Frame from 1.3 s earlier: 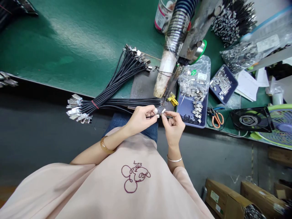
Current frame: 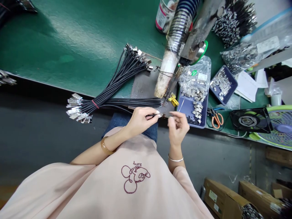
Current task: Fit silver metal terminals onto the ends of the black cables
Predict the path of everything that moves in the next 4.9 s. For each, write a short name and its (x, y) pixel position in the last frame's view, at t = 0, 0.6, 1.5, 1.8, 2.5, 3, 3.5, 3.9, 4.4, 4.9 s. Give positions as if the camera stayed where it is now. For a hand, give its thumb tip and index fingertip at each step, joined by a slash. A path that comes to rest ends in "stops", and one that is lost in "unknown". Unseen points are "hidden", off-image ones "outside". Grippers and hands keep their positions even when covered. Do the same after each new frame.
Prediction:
thin metal pick: (181, 106) (183, 102) (183, 101) (207, 117) hidden hidden hidden hidden hidden hidden
black cable: hidden hidden hidden hidden (122, 104) (123, 107) (126, 108) (125, 108) (126, 107) (125, 106)
silver metal terminal: (163, 115) (163, 109) (161, 110) (157, 128) hidden hidden hidden hidden hidden hidden
silver metal terminal: hidden hidden hidden hidden hidden (168, 113) (162, 113) (164, 112) (166, 112) (164, 107)
left hand: (158, 115)/(160, 117) (161, 108)/(160, 111) (160, 110)/(159, 112) (157, 125)/(157, 125) (151, 106)/(154, 107) (158, 117)/(156, 121) (158, 117)/(157, 119) (159, 114)/(155, 120) (160, 115)/(159, 118) (160, 109)/(159, 112)
right hand: (171, 117)/(171, 115) (164, 112)/(165, 115) (164, 111)/(165, 113) (209, 128)/(211, 125) (193, 104)/(192, 107) (170, 117)/(170, 117) (163, 116)/(162, 118) (166, 117)/(165, 115) (168, 116)/(168, 117) (165, 114)/(164, 116)

